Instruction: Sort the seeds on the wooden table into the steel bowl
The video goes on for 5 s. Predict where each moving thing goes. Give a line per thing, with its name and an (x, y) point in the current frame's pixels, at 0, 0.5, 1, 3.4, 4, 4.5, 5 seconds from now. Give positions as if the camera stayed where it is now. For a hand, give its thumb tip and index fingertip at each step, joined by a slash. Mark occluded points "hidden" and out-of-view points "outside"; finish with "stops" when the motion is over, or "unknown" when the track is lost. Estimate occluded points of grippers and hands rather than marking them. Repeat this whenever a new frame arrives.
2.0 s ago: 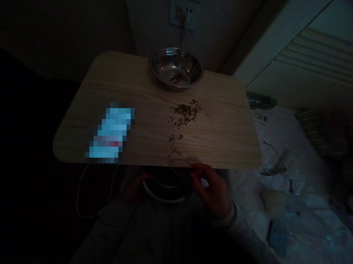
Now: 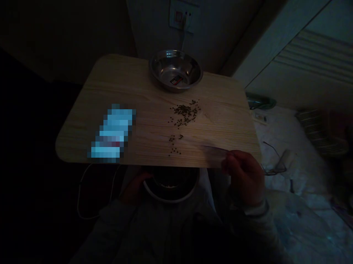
clear plastic protractor: (215, 154) (221, 149) (193, 153) (181, 147) (176, 153) (171, 161) (189, 141)
right hand: (225, 157)/(224, 156) (223, 156)/(231, 147) (201, 158)/(196, 149) (191, 146)/(183, 142) (183, 151)/(174, 147) (180, 157)/(171, 154) (195, 140)/(193, 137)

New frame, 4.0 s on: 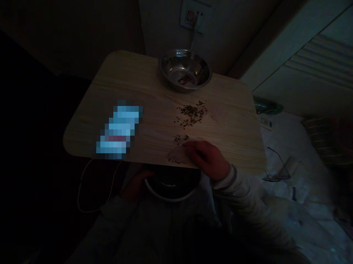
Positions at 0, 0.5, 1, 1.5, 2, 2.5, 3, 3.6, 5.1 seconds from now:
clear plastic protractor: (181, 153) (176, 161) (195, 142) (191, 140) (189, 139) (187, 140) (184, 140) (184, 143) (197, 143)
right hand: (189, 151)/(180, 147) (186, 157)/(176, 154) (202, 141)/(198, 138) (197, 141)/(194, 137) (197, 140)/(194, 136) (195, 140)/(193, 136) (193, 140)/(189, 136) (192, 145)/(189, 141) (204, 145)/(204, 142)

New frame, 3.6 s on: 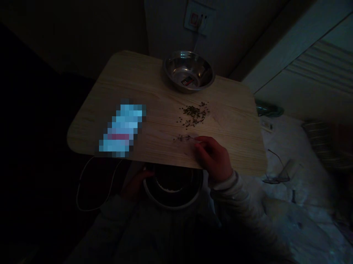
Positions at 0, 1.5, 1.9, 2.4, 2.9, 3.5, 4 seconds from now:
clear plastic protractor: (186, 143) (200, 144) (195, 144) (195, 144) (207, 146) (227, 128) (192, 132)
right hand: (195, 145)/(192, 141) (206, 145)/(206, 143) (203, 147)/(203, 143) (203, 145)/(203, 142) (213, 145)/(215, 143) (233, 127)/(233, 126) (198, 130)/(195, 126)

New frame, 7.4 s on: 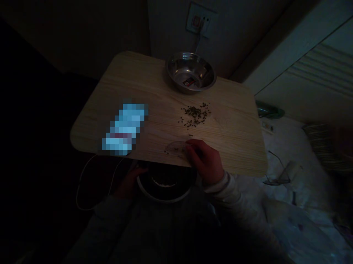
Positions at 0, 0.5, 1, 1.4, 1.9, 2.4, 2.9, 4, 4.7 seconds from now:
clear plastic protractor: (178, 149) (169, 159) (184, 146) (200, 144) (197, 151) (200, 157) (203, 154) (201, 155) (195, 156)
small cluster of green seeds: (178, 151) (181, 150) (184, 149) stops
left hand: (147, 169)/(145, 168) (148, 168)/(146, 169) (149, 169)/(148, 168) (154, 169)/(156, 167) (156, 170)/(157, 168) stops
right hand: (187, 149)/(183, 144) (180, 156)/(173, 152) (192, 146)/(191, 143) (209, 144)/(208, 142) (207, 153)/(206, 149) (211, 158)/(208, 155) (212, 155)/(210, 152) (209, 156)/(206, 153) (206, 158)/(203, 154)

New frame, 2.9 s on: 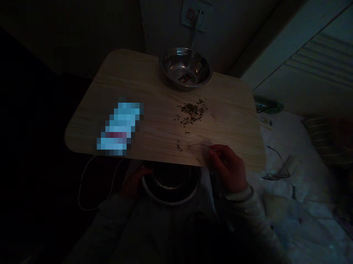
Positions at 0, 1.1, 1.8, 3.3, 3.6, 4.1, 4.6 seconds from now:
clear plastic protractor: (201, 152) (198, 152) (192, 154) (192, 154) (192, 153) (190, 156) (202, 147)
right hand: (210, 152)/(208, 149) (207, 153)/(204, 150) (204, 155)/(200, 151) (203, 154)/(199, 151) (203, 153)/(199, 150) (201, 155)/(197, 152) (212, 148)/(208, 145)

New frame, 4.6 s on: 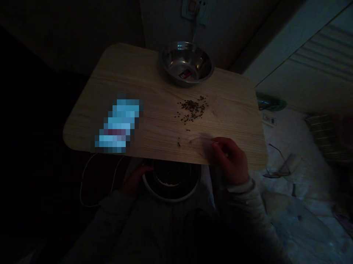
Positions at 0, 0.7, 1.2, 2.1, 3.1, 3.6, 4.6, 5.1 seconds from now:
clear plastic protractor: (202, 144) (199, 145) (200, 148) (200, 145) (195, 150) (187, 153) (196, 144) (194, 147)
right hand: (212, 145)/(208, 143) (210, 145)/(206, 143) (209, 148)/(206, 145) (210, 145)/(207, 142) (206, 150)/(201, 146) (196, 153)/(192, 149) (206, 143)/(204, 141) (202, 146)/(199, 143)

